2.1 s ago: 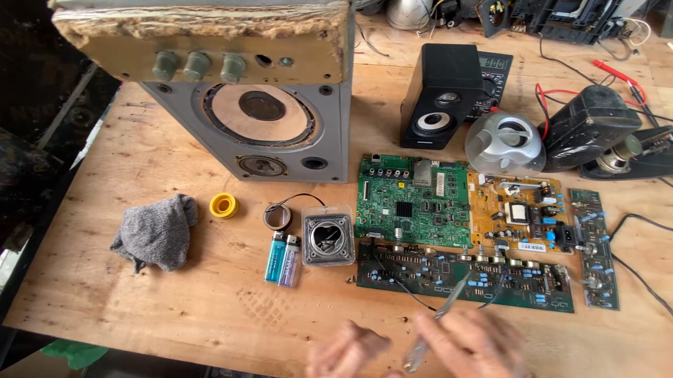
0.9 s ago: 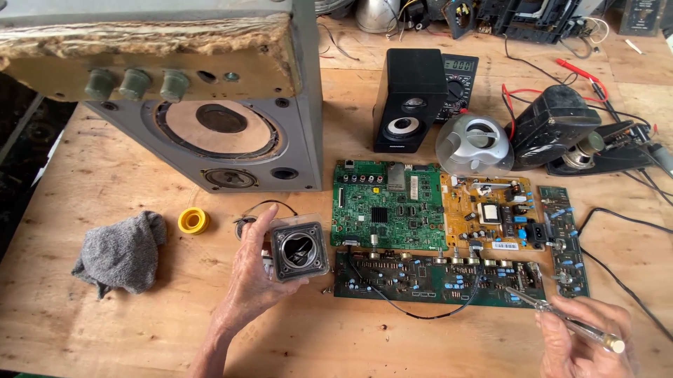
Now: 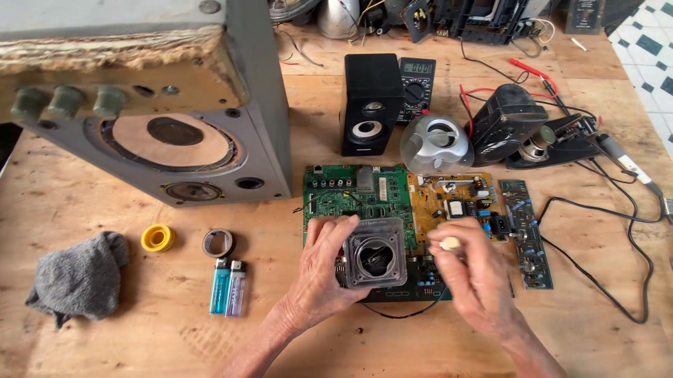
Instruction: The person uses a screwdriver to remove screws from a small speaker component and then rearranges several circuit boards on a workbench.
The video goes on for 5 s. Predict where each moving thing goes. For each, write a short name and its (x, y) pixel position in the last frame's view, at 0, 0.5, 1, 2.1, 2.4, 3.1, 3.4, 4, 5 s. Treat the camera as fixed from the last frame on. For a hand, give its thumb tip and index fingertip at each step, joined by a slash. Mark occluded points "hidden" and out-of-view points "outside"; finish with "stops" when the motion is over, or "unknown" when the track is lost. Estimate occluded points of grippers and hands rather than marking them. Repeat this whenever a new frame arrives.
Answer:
small black speaker with clear square faceplate: (374, 255) (380, 265) (387, 267) (379, 257) (363, 256) (363, 250) (360, 243) (360, 248) (363, 250)
clear-handled screwdriver with brass cap: (448, 245) (403, 264) (408, 263) (404, 242) (379, 244) (380, 233) (380, 227) (452, 246) (412, 243)
left hand: (374, 280)/(354, 219) (376, 283)/(357, 228) (389, 284)/(363, 232) (343, 258)/(354, 218) (337, 256)/(337, 221) (335, 249)/(342, 214) (334, 242)/(344, 211) (336, 249)/(342, 213) (343, 253)/(342, 216)
right hand: (442, 251)/(436, 235) (385, 294)/(384, 230) (388, 298)/(393, 224) (394, 286)/(382, 211) (378, 295)/(363, 212) (379, 294)/(363, 205) (375, 282)/(365, 196) (444, 262)/(427, 239) (406, 253)/(398, 238)

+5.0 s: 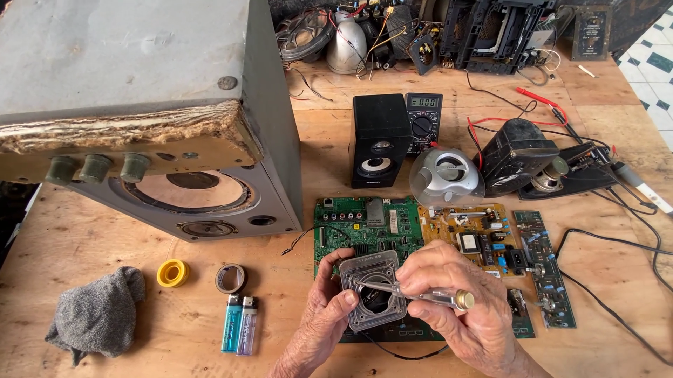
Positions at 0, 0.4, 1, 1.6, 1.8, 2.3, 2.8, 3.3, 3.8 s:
small black speaker with clear square faceplate: (373, 291) (374, 290) (375, 293) (376, 294) (379, 296) (381, 299) (382, 304) (384, 303) (388, 310)
clear-handled screwdriver with brass cap: (423, 294) (422, 291) (386, 317) (385, 325) (393, 329) (396, 318) (414, 317) (404, 309) (399, 312)
left hand: (353, 294)/(352, 253) (354, 293)/(353, 255) (360, 298)/(353, 257) (361, 298)/(355, 258) (362, 299)/(357, 259) (364, 302)/(360, 264) (366, 305)/(364, 268) (366, 304)/(366, 269) (371, 309)/(371, 271)
right hand: (416, 306)/(408, 288) (415, 303)/(407, 286) (376, 326)/(401, 338) (382, 335)/(391, 314) (377, 339)/(401, 318) (381, 332)/(413, 332) (404, 329)/(430, 307) (400, 321)/(428, 307) (401, 334)/(420, 316)

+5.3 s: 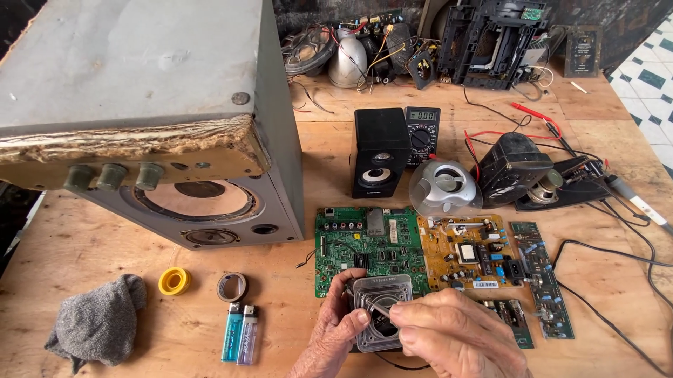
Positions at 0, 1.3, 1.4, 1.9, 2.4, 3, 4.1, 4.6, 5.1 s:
small black speaker with clear square faceplate: (381, 312) (383, 314) (380, 313) (341, 287) (246, 305) (289, 289) (349, 302) (365, 306) (367, 302)
clear-handled screwdriver with brass cap: (386, 313) (407, 322) (420, 325) (411, 319) (405, 316) (396, 316) (430, 288) (438, 300) (438, 306)
left hand: (364, 314)/(364, 274) (365, 314)/(364, 276) (361, 315)/(362, 273) (321, 304)/(321, 253) (229, 327)/(221, 276) (273, 303)/(266, 261) (334, 311)/(341, 257) (349, 322)/(357, 258) (359, 322)/(350, 258)
right hand: (393, 342)/(402, 327) (412, 336)/(427, 322) (423, 336)/(434, 319) (457, 337)/(441, 325) (329, 327)/(328, 326) (343, 320)/(320, 310) (397, 293)/(402, 298) (401, 301)/(404, 307) (397, 295)/(399, 301)

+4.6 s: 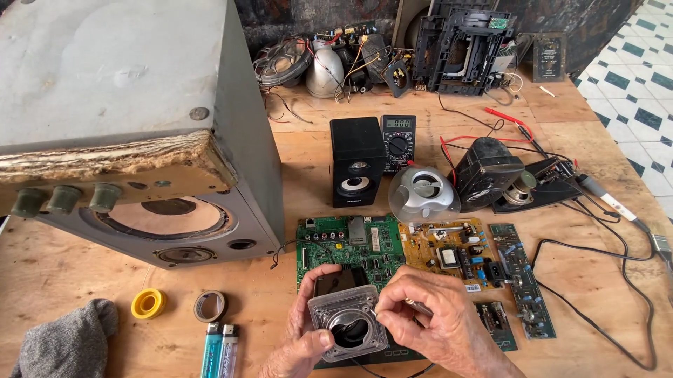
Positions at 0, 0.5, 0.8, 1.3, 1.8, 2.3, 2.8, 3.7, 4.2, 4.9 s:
small black speaker with clear square faceplate: (346, 318) (349, 314) (350, 311) (346, 312) (349, 314) (354, 314) (359, 321) (359, 326) stops
clear-handled screwdriver with brass cap: (419, 308) (418, 314) (412, 306) (417, 287) hidden hidden hidden (485, 290) (478, 282) (485, 286)
left hand: (329, 336)/(338, 269) (340, 335)/(331, 269) (342, 335)/(330, 269) (335, 330)/(325, 274) (335, 335)/(328, 275) (340, 331)/(334, 276) (348, 335)/(341, 282) (345, 335)/(345, 286) (343, 332)/(344, 282) (345, 337)/(347, 286)
right hand: (382, 311)/(384, 317) (378, 305)/(380, 311) (377, 300)/(384, 307) (387, 291)/(391, 289) (402, 292)/(395, 276) (416, 291)/(402, 270) (397, 304)/(392, 297) (404, 307)/(385, 306) (385, 316)/(379, 308) (387, 319)/(386, 312)

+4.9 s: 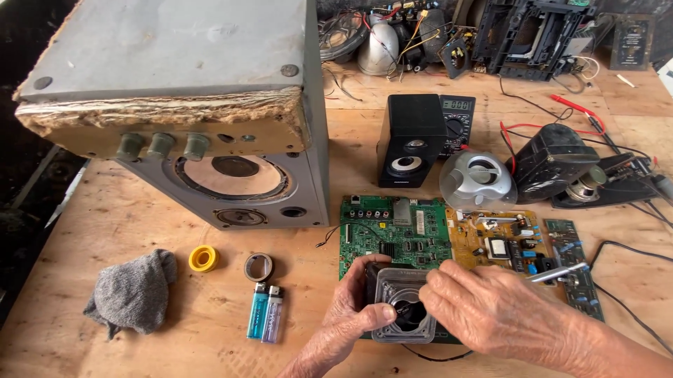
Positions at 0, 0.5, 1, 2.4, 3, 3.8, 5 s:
small black speaker with clear square faceplate: (401, 303) (404, 305) (401, 297) (386, 287) (392, 289) (372, 294) (365, 294)
clear-handled screwdriver with brass cap: (547, 275) (545, 272) hidden (471, 274) (497, 269) (470, 289) (459, 321)
left hand: (391, 309)/(392, 263) (390, 309)/(393, 269) (391, 311)/(378, 256) (390, 321)/(363, 252) (377, 304)/(371, 252) (347, 291)/(362, 253) (341, 289)/(358, 255)
right hand: (435, 297)/(433, 291) (455, 318)/(437, 296) (447, 284)/(438, 274) (444, 276)/(448, 267) (471, 277)/(462, 253) (479, 303)/(514, 279) (445, 327)/(450, 310)

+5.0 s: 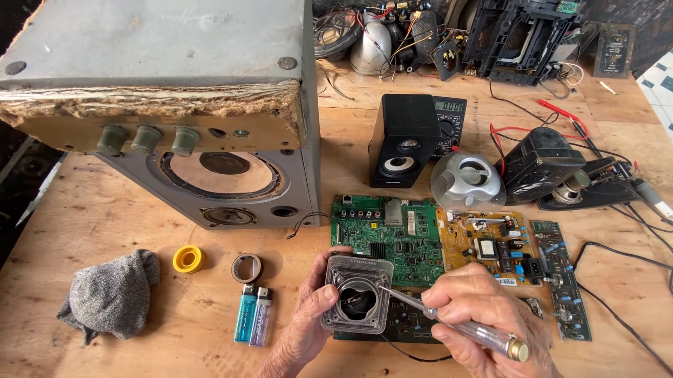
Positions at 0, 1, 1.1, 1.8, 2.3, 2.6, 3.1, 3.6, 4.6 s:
small black speaker with clear square faceplate: (357, 294) (354, 294) (352, 294) (341, 281) (327, 277) (333, 277) (332, 280) (337, 277) (319, 253)
clear-handled screwdriver with brass cap: (454, 321) (399, 308) (397, 310) (402, 299) (406, 274) (401, 283) (410, 279) (413, 280) (311, 361)
left hand: (334, 289)/(350, 254) (336, 295)/(339, 253) (335, 294)/(336, 253) (326, 283)/(321, 251) (329, 285)/(304, 248) (320, 281)/(312, 250) (333, 288)/(310, 250) (314, 277)/(321, 248) (288, 263)/(301, 235)
right hand: (441, 327)/(445, 310) (425, 366)/(406, 346) (422, 346)/(413, 346) (419, 325)/(416, 307) (405, 283)/(432, 276) (419, 294)/(419, 284) (414, 289)/(443, 294) (429, 295)/(441, 287) (336, 328)/(326, 331)

